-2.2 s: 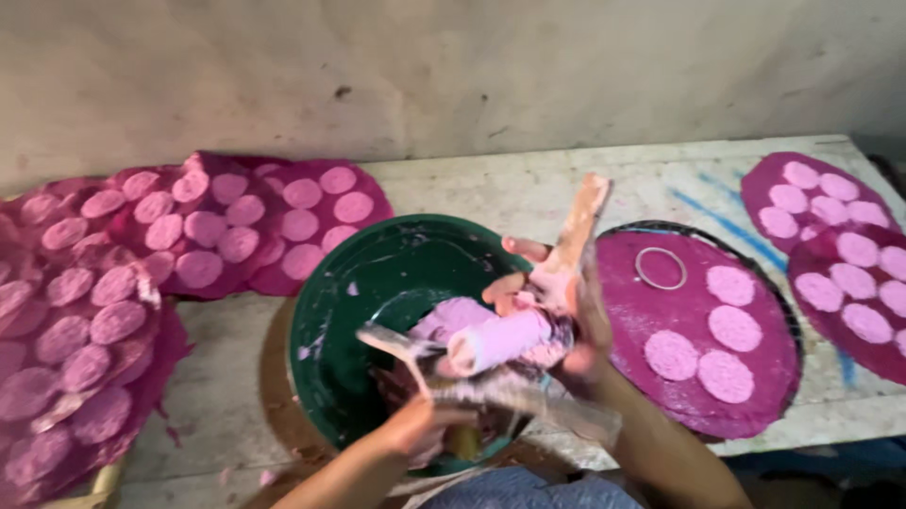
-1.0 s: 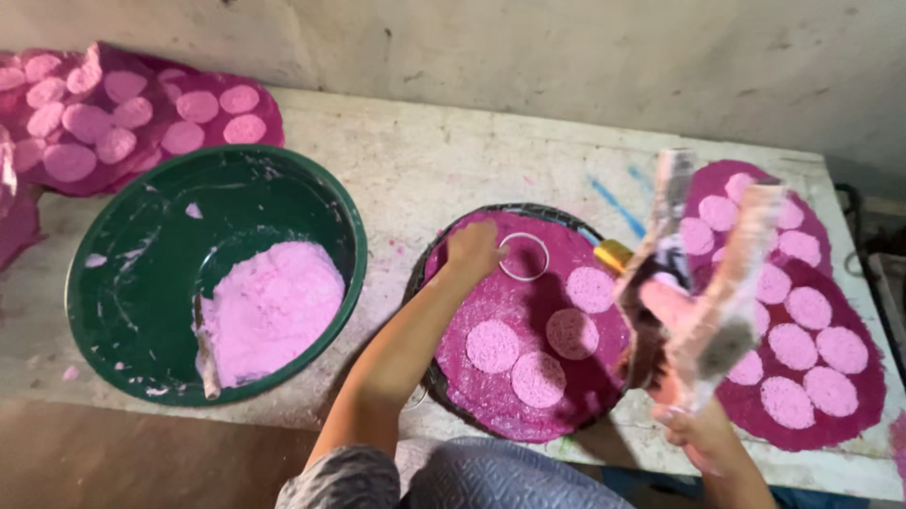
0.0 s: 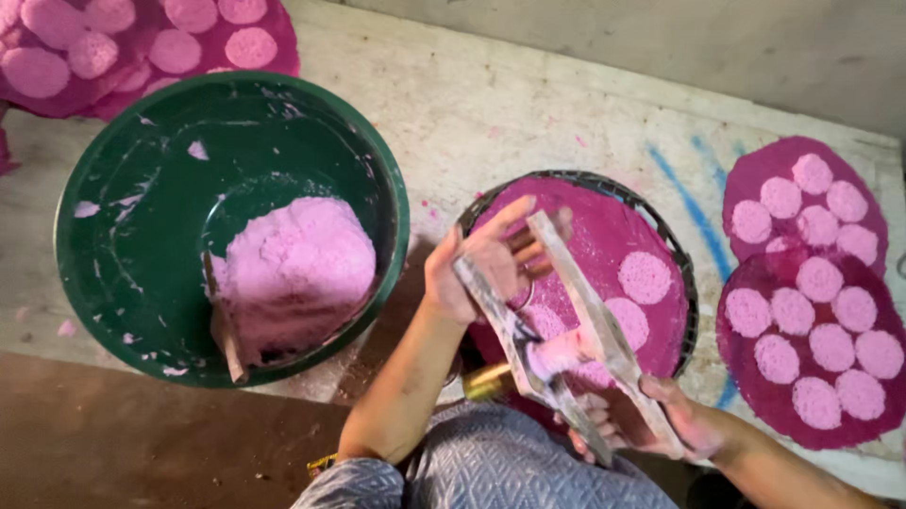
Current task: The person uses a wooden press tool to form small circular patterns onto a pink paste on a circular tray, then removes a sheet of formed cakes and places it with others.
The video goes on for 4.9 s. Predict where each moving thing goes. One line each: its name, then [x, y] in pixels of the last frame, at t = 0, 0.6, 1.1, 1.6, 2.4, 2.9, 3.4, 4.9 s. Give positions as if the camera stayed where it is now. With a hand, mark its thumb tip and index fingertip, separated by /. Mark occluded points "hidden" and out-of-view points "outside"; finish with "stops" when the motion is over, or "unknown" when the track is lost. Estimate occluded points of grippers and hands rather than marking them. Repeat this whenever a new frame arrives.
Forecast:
wooden dough press with brass nozzle: [563, 346] [555, 248] [547, 258] [529, 238] [536, 235] [690, 285] [813, 332] [619, 249]
thin white ring mold: [515, 294] [515, 294] [515, 294] [515, 294] [515, 294] [507, 280] [580, 263] [583, 285]
left hand: [449, 236]/[528, 202] [425, 169]/[455, 148] [434, 180]/[456, 172] [414, 146]/[447, 148] [439, 145]/[476, 143] [502, 318]/[506, 233] [567, 297]/[586, 218] [530, 165]/[542, 186]
right hand: [652, 378]/[581, 404] [638, 265]/[606, 275] [602, 267]/[589, 314] [580, 270]/[554, 293] [595, 267]/[570, 257] [735, 362]/[674, 302] [851, 432]/[772, 337] [664, 275]/[659, 285]

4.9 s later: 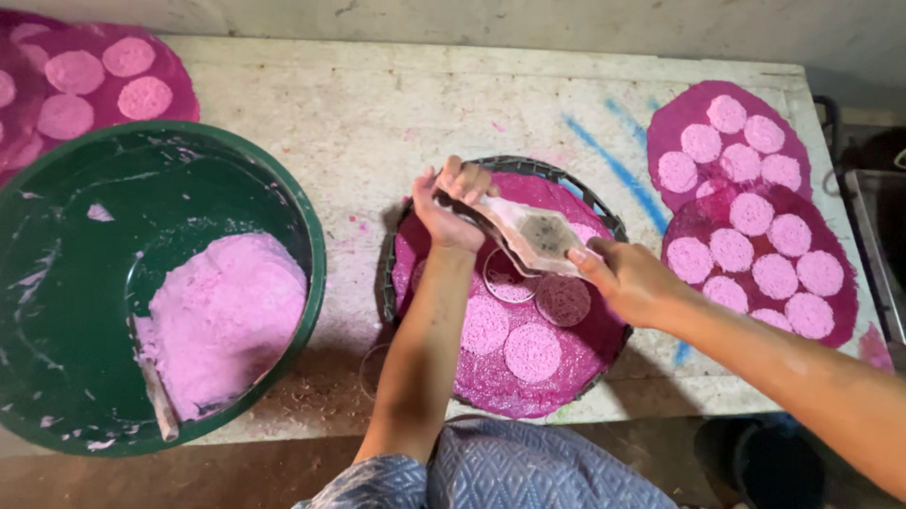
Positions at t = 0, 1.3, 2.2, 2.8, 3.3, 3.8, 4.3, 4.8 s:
wooden dough press with brass nozzle: [531, 236] [541, 243] [712, 296] [508, 350] [293, 473] [1, 398] outside outside
thin white ring mold: [511, 277] [511, 277] [485, 212] [459, 229] stops
wooden spatula stick: [154, 385] [154, 385] [154, 385] [154, 385] [154, 385] [154, 385] [101, 329] [136, 270]
left hand: [428, 171]/[445, 188] [442, 180]/[472, 181] [500, 251]/[468, 173] [495, 363]/[495, 315] [278, 473]/[320, 448] outside/[62, 426] outside outside
right hand: [575, 254]/[582, 264] [606, 287]/[576, 281] [742, 365]/[668, 360] [569, 400]/[567, 349] outside/[336, 477] [159, 319]/[146, 301] [153, 368]/[152, 332] [181, 253]/[185, 248]

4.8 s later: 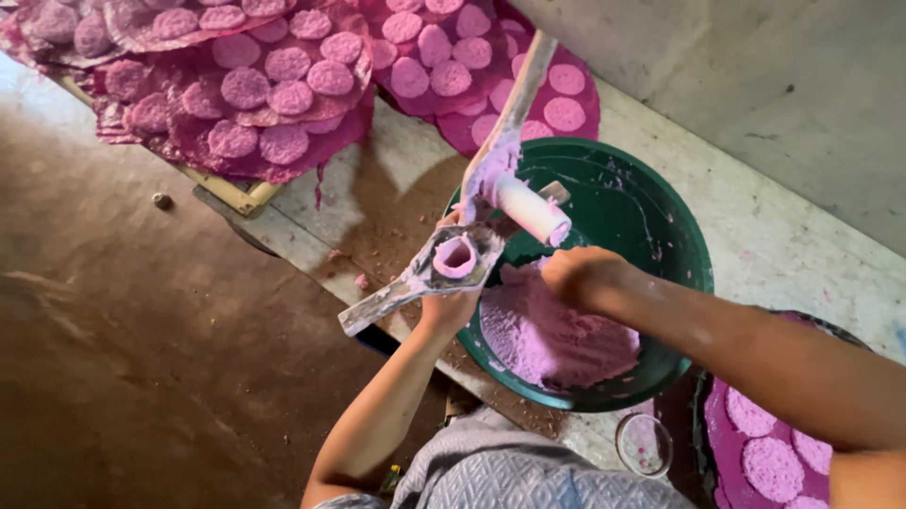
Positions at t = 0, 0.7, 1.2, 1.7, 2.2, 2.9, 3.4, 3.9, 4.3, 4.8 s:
wooden dough press with brass nozzle: [474, 219] [511, 252] [551, 293] [518, 260] [512, 204] [560, 256] outside outside outside outside
wooden spatula stick: [545, 269] [648, 336] [593, 325] [584, 305] [604, 297] [561, 334] stops
round black tray with magenta sheet: [786, 431] [786, 431] [786, 431] [786, 431] [786, 431] [786, 431] [786, 431] [786, 431] [768, 444] [756, 469]
left hand: [493, 251]/[473, 214] [526, 265]/[508, 217] [568, 322]/[578, 293] [530, 281]/[530, 252] [534, 236]/[521, 207] [549, 317]/[557, 290] outside/[713, 473] outside [731, 343]/[716, 323] [676, 448]/[657, 409]
right hand: [576, 273]/[573, 269] [716, 369]/[674, 354] [661, 369]/[623, 329] [682, 367]/[645, 320] [624, 335]/[609, 302] [673, 348]/[677, 277] outside outside outside outside

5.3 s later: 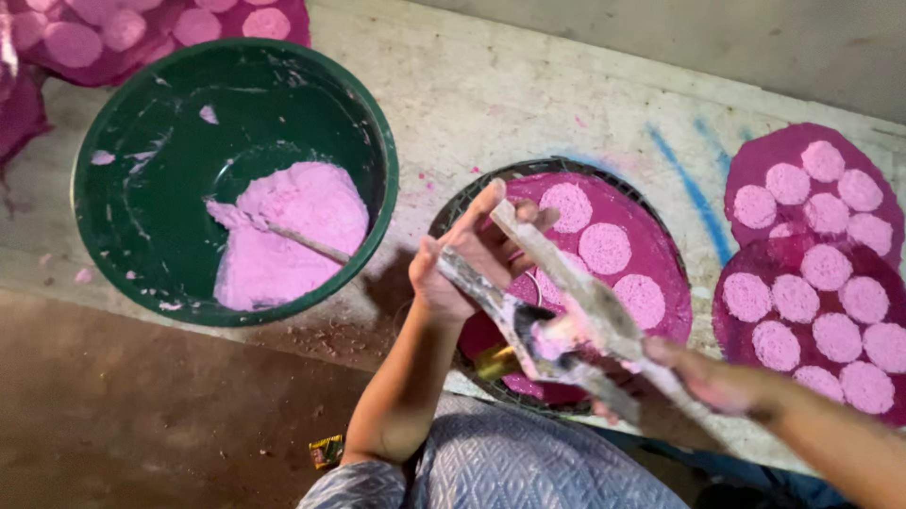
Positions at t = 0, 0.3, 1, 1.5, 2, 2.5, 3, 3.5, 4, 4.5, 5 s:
wooden dough press with brass nozzle: [569, 322] [572, 280] [533, 259] [508, 255] [528, 249] [576, 231] [729, 261] [633, 245] [515, 203] [530, 197] [533, 210]
thin white ring mold: [518, 293] [518, 293] [518, 293] [518, 293] [518, 293] [518, 293] [515, 247] [514, 238] stops
left hand: [417, 242]/[498, 187] [449, 217]/[462, 187] [415, 195]/[441, 192] [399, 168]/[419, 176] [421, 160]/[445, 166] [501, 229]/[515, 210] [514, 287]/[512, 201] [519, 186]/[533, 153] [405, 128]/[435, 142] [437, 132]/[457, 150] [440, 139]/[458, 156]
right hand: [641, 345]/[593, 375] [640, 290]/[612, 325] [578, 273]/[595, 321] [558, 274]/[556, 318] [581, 272]/[576, 306] [643, 293]/[588, 284] [773, 336]/[675, 308] [700, 293]/[627, 289] [560, 212]/[582, 257] [573, 207]/[593, 237] [575, 212]/[595, 256]

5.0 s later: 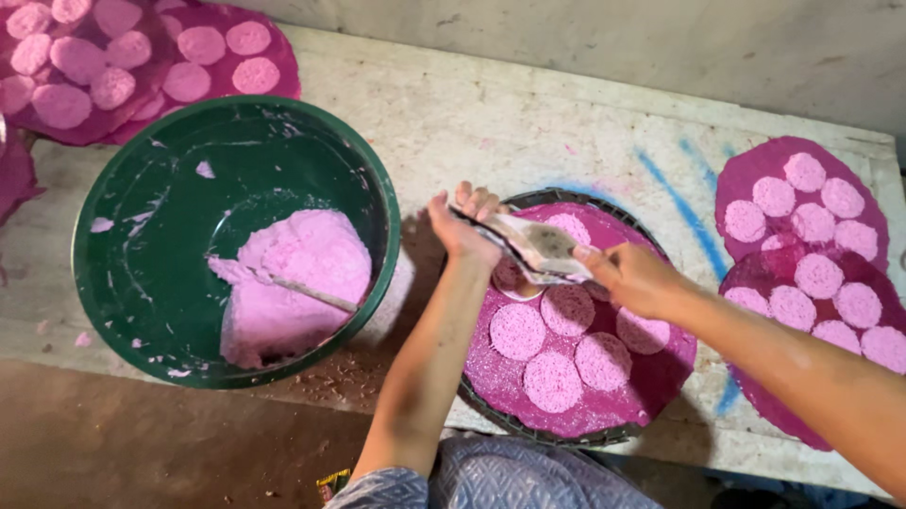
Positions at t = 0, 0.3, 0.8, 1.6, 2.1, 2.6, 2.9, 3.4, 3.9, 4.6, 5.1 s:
wooden dough press with brass nozzle: [535, 250] [528, 233] [541, 223] [672, 268] [726, 309] [726, 320] [707, 316] [427, 494] [223, 491] [88, 221] [54, 232]
thin white ring mold: [518, 277] [518, 277] [518, 277] [523, 272] [529, 276] [469, 299] [477, 304] [452, 289] stops
wooden spatula stick: [297, 288] [297, 288] [297, 288] [297, 288] [297, 288] [297, 288] [297, 288] [297, 288] [297, 288] [276, 241] [301, 241]
left hand: [440, 186]/[458, 202] [436, 173]/[456, 189] [463, 189]/[515, 205] [507, 297]/[523, 267] [545, 304]/[524, 233] [486, 325]/[444, 253] [473, 296]/[440, 250] outside/[512, 449] [224, 445]/[246, 429] [127, 256]/[132, 240] [95, 253]/[61, 216]
right hand: [577, 251]/[599, 290] [574, 241]/[597, 279] [590, 243]/[596, 268] [708, 330]/[652, 324] [755, 375]/[691, 357] [748, 385]/[687, 368] [733, 384]/[675, 365] outside/[524, 452] outside/[306, 505] [229, 255]/[236, 239] [271, 258]/[264, 251]

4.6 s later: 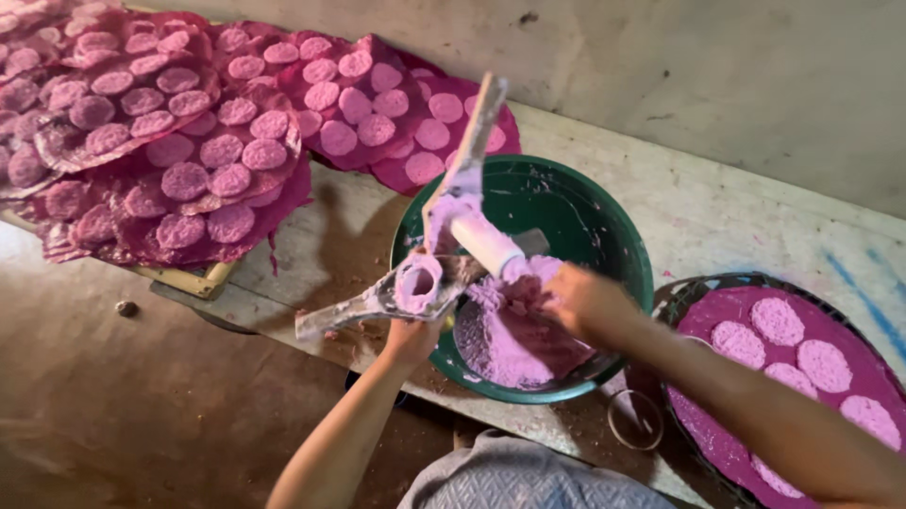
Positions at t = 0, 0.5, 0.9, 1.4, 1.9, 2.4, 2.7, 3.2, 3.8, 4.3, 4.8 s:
wooden dough press with brass nozzle: [432, 254] [430, 261] [431, 257] [500, 286] [484, 275] [454, 230] [431, 208] [471, 237] [453, 264] [418, 235] [398, 199]
wooden spatula stick: [531, 294] [533, 296] [562, 377] [547, 293] [517, 292] [510, 250] [522, 259] [537, 279] [515, 278] [521, 268] [493, 315]
left hand: [458, 288]/[455, 275] [458, 283]/[437, 249] [456, 274]/[438, 244] [517, 304]/[504, 257] [498, 306]/[486, 254] [463, 244]/[436, 202] [457, 236]/[444, 199] [478, 250]/[446, 196] [467, 276]/[476, 250] [443, 259]/[424, 223] [425, 222]/[414, 209]
right hand: [544, 303]/[544, 290] [553, 310]/[538, 302] [623, 387]/[570, 371] [586, 302]/[554, 294] [570, 314]/[560, 299] [547, 296]/[531, 242] [548, 297]/[538, 273] [565, 286]/[576, 300] [596, 307]/[577, 274] [582, 303]/[564, 276] [530, 344]/[522, 322]

